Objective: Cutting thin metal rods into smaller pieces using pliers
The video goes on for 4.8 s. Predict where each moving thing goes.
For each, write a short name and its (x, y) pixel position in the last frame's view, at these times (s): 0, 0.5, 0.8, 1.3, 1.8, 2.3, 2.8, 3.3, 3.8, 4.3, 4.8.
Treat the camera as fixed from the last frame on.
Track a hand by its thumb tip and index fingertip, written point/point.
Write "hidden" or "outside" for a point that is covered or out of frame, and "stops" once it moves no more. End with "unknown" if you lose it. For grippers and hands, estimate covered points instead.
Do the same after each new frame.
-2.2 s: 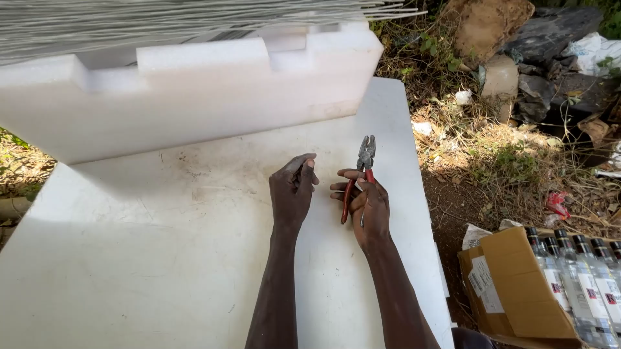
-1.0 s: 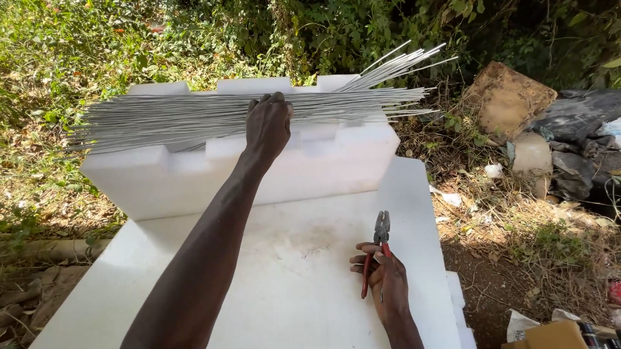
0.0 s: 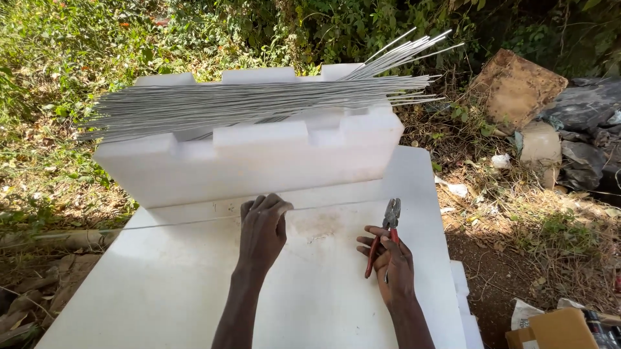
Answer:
red-handled pliers: (387, 230) (389, 228) (389, 228) (379, 232) (382, 233) (387, 241) (388, 245) (385, 245) (384, 246) (390, 246) (393, 246)
long thin metal rod: (209, 219) (247, 239) (244, 243) (233, 241) (227, 235) (231, 231) (245, 211) (242, 249) (240, 242) (240, 248) (240, 251)
left hand: (275, 215)/(291, 211) (350, 241)/(356, 222) (361, 249)/(357, 270) (304, 213)/(321, 212) (308, 211)/(326, 213) (317, 207)/(334, 213) (326, 209)/(343, 219) (363, 220)/(371, 225) (366, 221)/(372, 225) (376, 231)/(375, 232) (382, 240)/(375, 231)
right hand: (383, 238)/(369, 231) (382, 240)/(370, 228) (383, 240)/(372, 228) (375, 245)/(362, 240) (373, 249)/(362, 236) (380, 259)/(368, 247) (381, 255)/(370, 267) (377, 249)/(365, 254) (378, 253)/(367, 262) (383, 251)/(373, 260) (388, 251)/(381, 260)

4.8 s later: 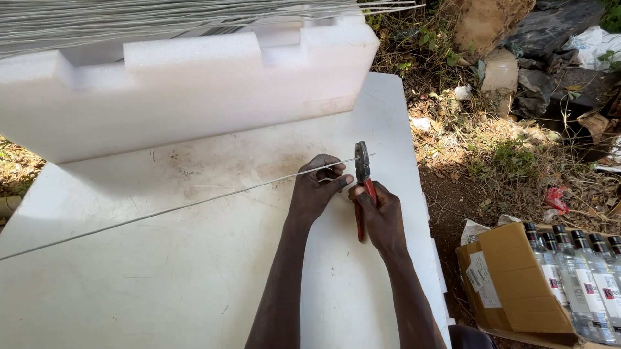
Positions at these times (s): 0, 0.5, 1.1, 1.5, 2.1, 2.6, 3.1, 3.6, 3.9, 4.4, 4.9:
long thin metal rod: (188, 205) (214, 251) (181, 241) (177, 224) (169, 207) (179, 197) (185, 220) (188, 201) (190, 196) (190, 190) (181, 203)
left hand: (353, 177)/(344, 168) (355, 175)/(345, 174) (350, 171)/(337, 180) (334, 158)/(337, 161) (295, 151)/(309, 152) (293, 148)/(312, 154) (327, 155)/(334, 162) (328, 157)/(333, 160) (330, 159)/(337, 158) (326, 156)/(337, 154) (306, 150)/(319, 146)
right hand: (359, 189)/(351, 198) (371, 184)/(365, 198) (376, 187)/(371, 183) (375, 193)/(371, 184) (368, 195)/(367, 184) (354, 207)/(351, 212) (361, 185)/(355, 189) (364, 187)/(366, 185) (370, 184)/(357, 198) (364, 188)/(359, 194) (354, 191)/(350, 200)

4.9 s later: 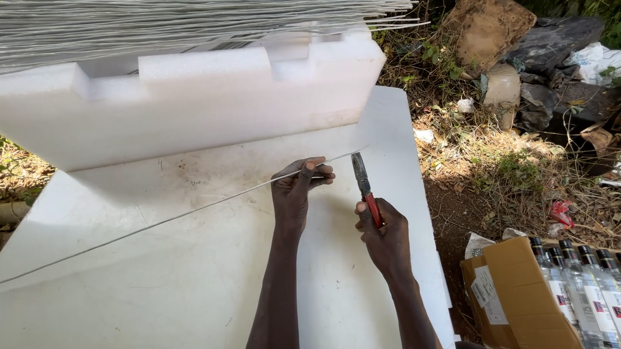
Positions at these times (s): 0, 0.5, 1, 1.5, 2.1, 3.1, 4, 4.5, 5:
red-handled pliers: (367, 194) (367, 195) (362, 198) (364, 198) (416, 207) (362, 199) (344, 203) (345, 204) (356, 201)
long thin metal rod: (186, 213) (185, 206) (182, 197) (193, 180) (187, 183) (187, 187) (177, 177) (176, 175) (183, 181)
left hand: (311, 162)/(323, 159) (310, 161)/(322, 160) (294, 159)/(320, 159) (288, 157)/(315, 160) (284, 158)/(301, 162) (300, 156)/(318, 160) (290, 159)/(308, 162) (291, 158)/(311, 160) (299, 158)/(316, 162)
right hand: (357, 204)/(354, 212) (360, 203)/(356, 219) (374, 198)/(363, 220) (358, 209)/(360, 218) (414, 203)/(398, 211) (352, 207)/(350, 214) (351, 200)/(345, 228) (356, 204)/(349, 231) (350, 208)/(351, 226)

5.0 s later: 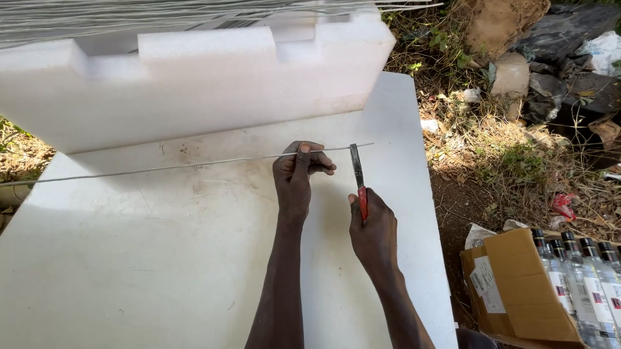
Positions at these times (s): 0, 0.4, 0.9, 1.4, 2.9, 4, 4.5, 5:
red-handled pliers: (361, 189) (362, 191) (428, 199) (362, 191) (340, 187) (351, 187) (362, 185) (425, 193)
long thin metal rod: (186, 166) (176, 165) (182, 157) (193, 157) (188, 155) (177, 175) (180, 154) (184, 159)
left hand: (304, 144)/(322, 149) (296, 143)/(316, 146) (300, 144)/(319, 149) (305, 142)/(318, 151) (293, 141)/(318, 154) (299, 144)/(320, 156) (276, 142)/(298, 146) (276, 141)/(295, 147)
right hand: (355, 197)/(356, 215) (349, 193)/(344, 212) (432, 200)/(413, 193) (351, 200)/(347, 204) (346, 186)/(337, 208) (339, 192)/(349, 207) (352, 190)/(361, 204) (422, 189)/(412, 191)

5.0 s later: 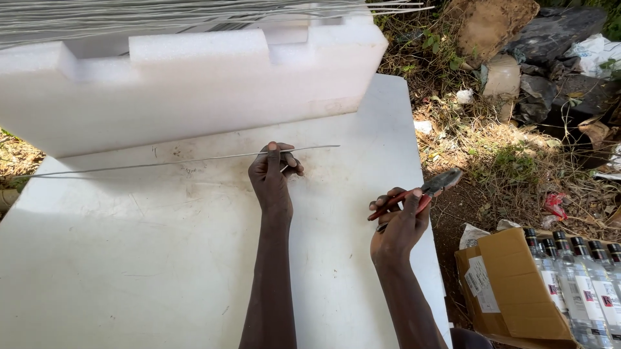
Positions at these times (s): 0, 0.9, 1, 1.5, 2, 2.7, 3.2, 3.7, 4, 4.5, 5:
red-handled pliers: (420, 194) (351, 187) (352, 187) (351, 190) (343, 191) (342, 189) (346, 187) (365, 194) (401, 188) (436, 194) (389, 182)
long thin metal rod: (180, 162) (194, 169) (194, 170) (204, 166) (191, 162) (185, 161) (192, 180) (194, 205) (201, 181) (203, 171) (189, 172)
left hand: (272, 143)/(291, 149) (291, 144)/(311, 146) (294, 144)/(313, 148) (300, 144)/(319, 152) (295, 145)/(314, 154) (284, 146)/(306, 153) (306, 148)/(325, 152) (353, 165)/(362, 164) (329, 157)/(344, 157) (318, 157)/(318, 159) (289, 149)/(303, 148)
right hand: (417, 190)/(408, 192) (340, 198)/(338, 198) (343, 198)/(340, 198) (341, 197)/(343, 214) (362, 184)/(344, 216) (341, 190)/(339, 215) (351, 184)/(341, 209) (373, 195)/(353, 213) (397, 184)/(385, 203) (436, 191)/(420, 187) (380, 184)/(364, 193)

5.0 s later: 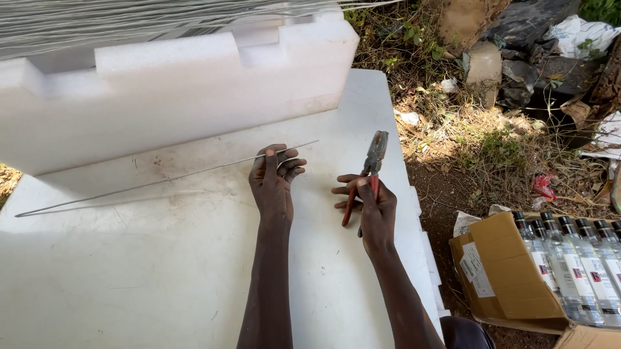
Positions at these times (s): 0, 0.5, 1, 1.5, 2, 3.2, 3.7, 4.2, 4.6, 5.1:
red-handled pliers: (370, 175) (337, 184) (338, 186) (334, 186) (336, 186) (332, 186) (412, 184) (362, 180) (340, 187) (339, 189)
long thin metal rod: (169, 179) (185, 191) (183, 180) (194, 171) (173, 180) (194, 161) (173, 184) (186, 181) (199, 175) (196, 176)
left hand: (268, 150)/(284, 148) (296, 148)/(310, 142) (292, 147)/(311, 145) (273, 146)/(299, 147) (273, 147)/(296, 152) (277, 146)/(294, 145) (263, 147)/(275, 149) (272, 145)/(296, 142) (293, 147)/(315, 145) (292, 148)/(315, 146)
right hand: (360, 178)/(345, 188) (326, 191)/(323, 201) (330, 193)/(331, 211) (323, 193)/(319, 199) (330, 187)/(333, 197) (328, 187)/(312, 191) (412, 179)/(404, 169) (351, 179)/(347, 169) (327, 191)/(330, 185) (327, 196)/(332, 188)

